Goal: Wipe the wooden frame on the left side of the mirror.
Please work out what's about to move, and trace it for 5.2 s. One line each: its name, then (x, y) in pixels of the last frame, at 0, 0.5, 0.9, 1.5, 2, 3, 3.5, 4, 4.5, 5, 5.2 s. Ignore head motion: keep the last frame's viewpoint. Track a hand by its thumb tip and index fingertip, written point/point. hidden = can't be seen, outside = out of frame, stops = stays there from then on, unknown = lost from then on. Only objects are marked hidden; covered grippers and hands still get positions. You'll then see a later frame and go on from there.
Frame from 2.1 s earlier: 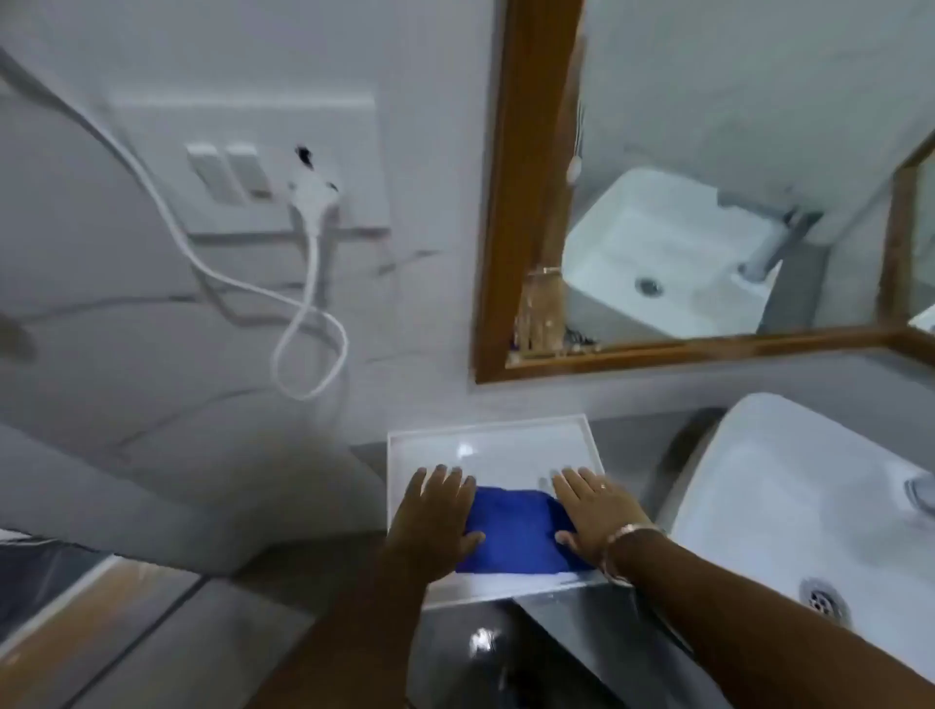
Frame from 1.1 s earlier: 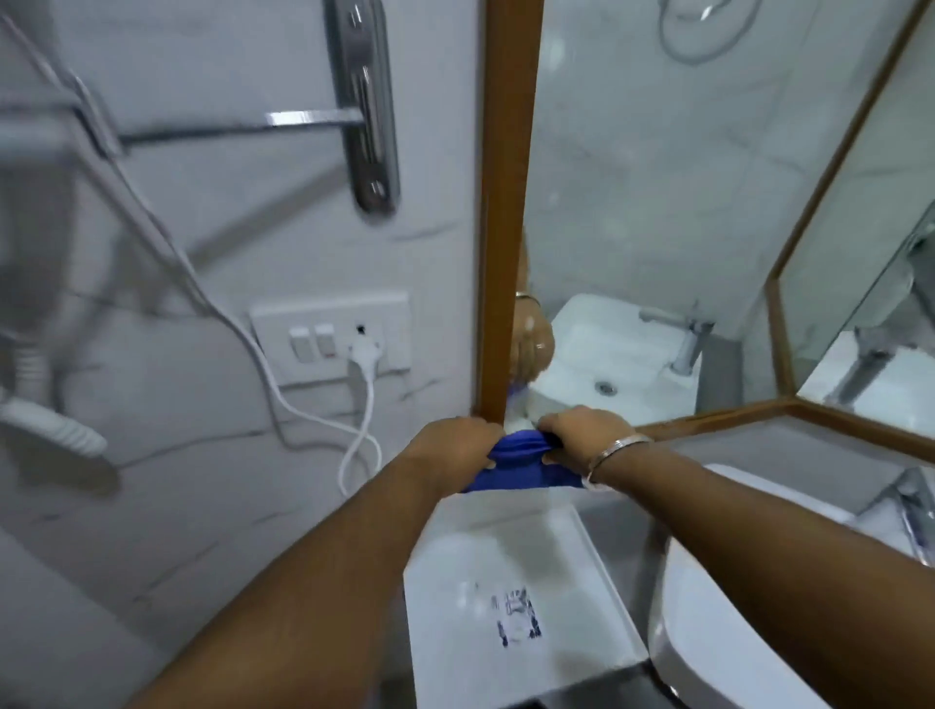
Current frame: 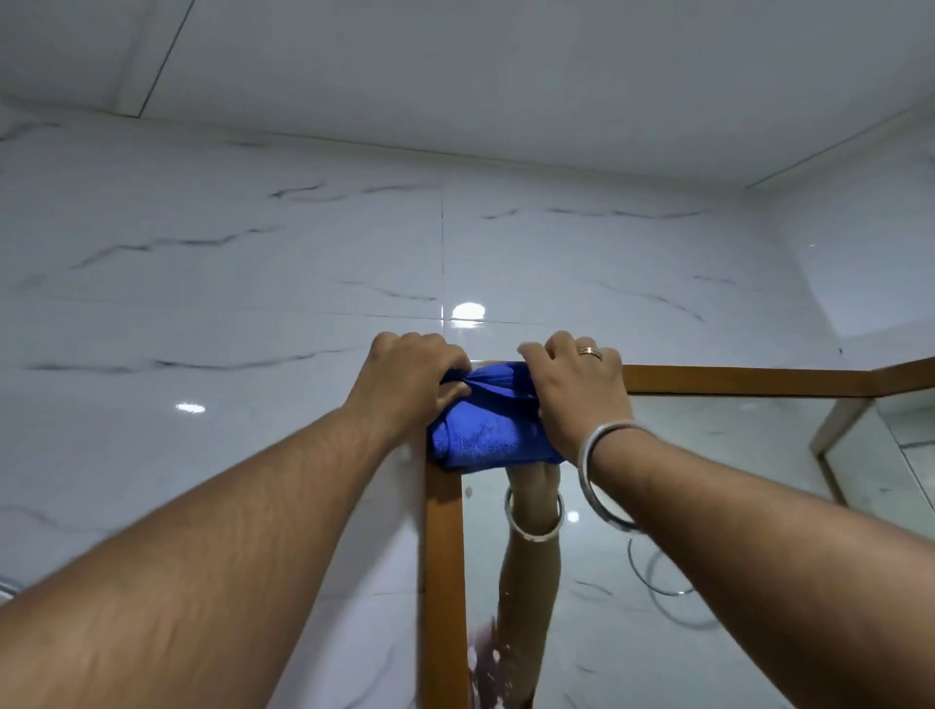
blue cloth: (494, 420) (508, 416) (510, 436) (499, 423) (507, 572) (491, 427) (496, 596) (508, 597) (497, 478) (503, 649) (494, 465)
left hand: (470, 375)/(468, 359) (413, 437)/(405, 369) (401, 451)/(401, 385) (403, 452)/(401, 387) (403, 453)/(401, 387) (404, 451)/(403, 386) (401, 453)/(401, 387) (399, 469)/(394, 408) (403, 513)/(390, 446) (399, 614)/(387, 528) (401, 616)/(385, 531)
right hand: (548, 396)/(532, 357) (471, 452)/(459, 400) (477, 460)/(472, 428) (461, 429)/(459, 407) (471, 597)/(481, 537) (470, 407)/(483, 359) (472, 628)/(463, 538) (459, 638)/(465, 539) (466, 482)/(469, 414) (474, 673)/(471, 578) (460, 460)/(469, 405)

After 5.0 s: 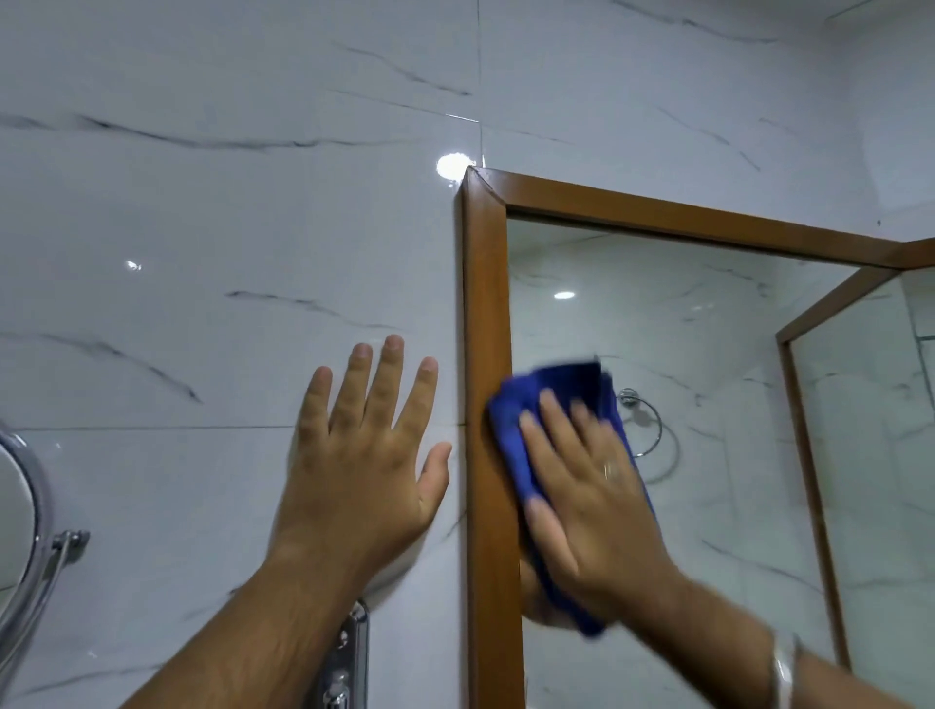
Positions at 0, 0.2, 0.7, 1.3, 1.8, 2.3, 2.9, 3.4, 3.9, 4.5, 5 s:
blue cloth: (567, 475) (552, 295) (566, 607) (552, 325) outside (583, 625) outside outside outside outside (573, 607)
left hand: (437, 447)/(416, 364) (440, 449)/(414, 367) (434, 447)/(407, 357) (440, 449)/(413, 366) outside outside outside outside outside outside outside
right hand: (525, 500)/(521, 412) (511, 288)/(521, 226) (509, 614)/(520, 580) (503, 338)/(524, 261) outside/(533, 707) (516, 681)/(546, 586) outside/(533, 670) outside outside outside (508, 640)/(542, 559)

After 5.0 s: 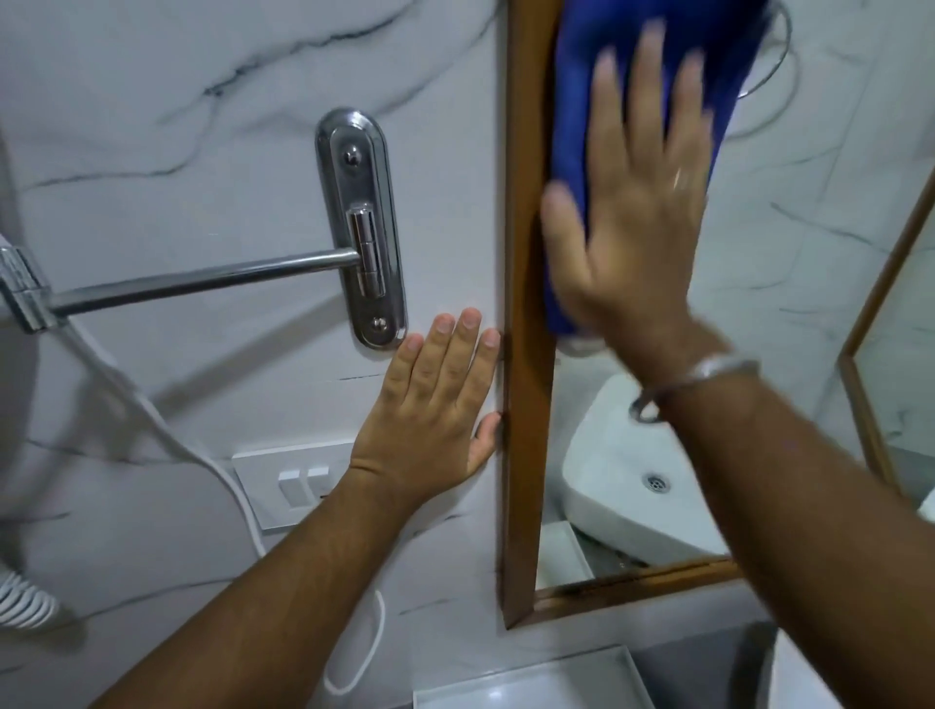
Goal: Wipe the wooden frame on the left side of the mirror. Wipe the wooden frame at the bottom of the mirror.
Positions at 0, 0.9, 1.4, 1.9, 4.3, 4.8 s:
blue cloth: (643, 132) (586, 554) (738, 551) (711, 554) (689, 552) (853, 513)
left hand: (494, 402)/(487, 322) (551, 401)/(509, 293) (694, 290)/(731, 162) (684, 313)/(752, 186) (684, 335)/(785, 225) unknown
right hand: (552, 174)/(611, 75) (542, 560)/(583, 529) (721, 536)/(760, 547) (695, 523)/(737, 538) (654, 537)/(711, 546) (841, 498)/(887, 507)

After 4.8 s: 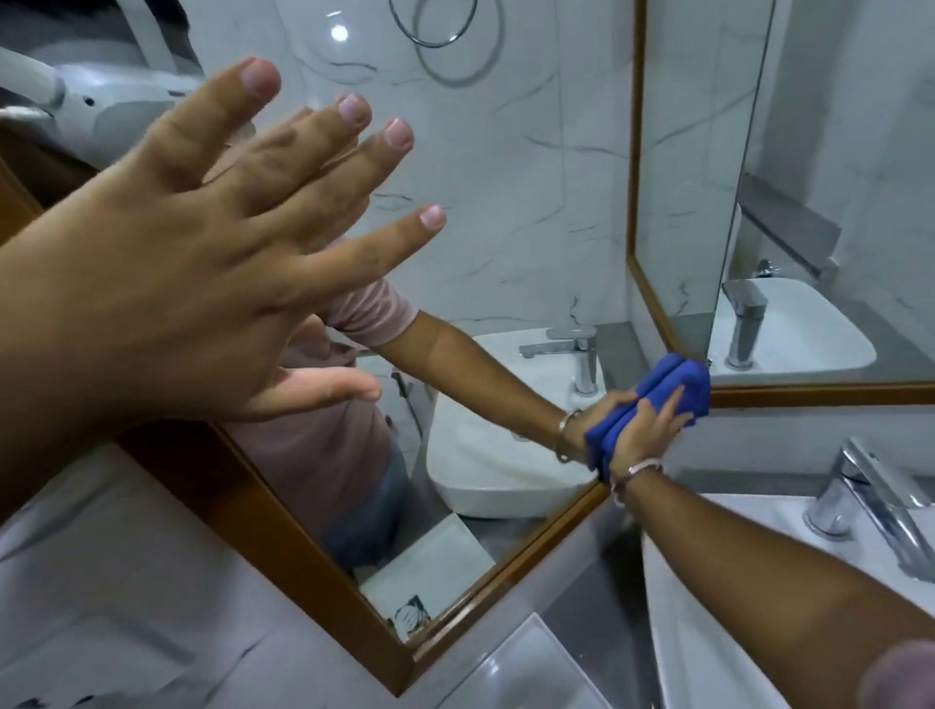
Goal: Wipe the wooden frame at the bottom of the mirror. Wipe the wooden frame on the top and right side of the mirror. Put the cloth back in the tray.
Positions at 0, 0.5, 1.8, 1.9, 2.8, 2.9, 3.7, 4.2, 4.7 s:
blue cloth: (657, 409) (690, 345) outside outside hidden outside (426, 612) outside outside
right hand: (644, 401)/(679, 391) (691, 325)/(709, 325) outside outside unknown

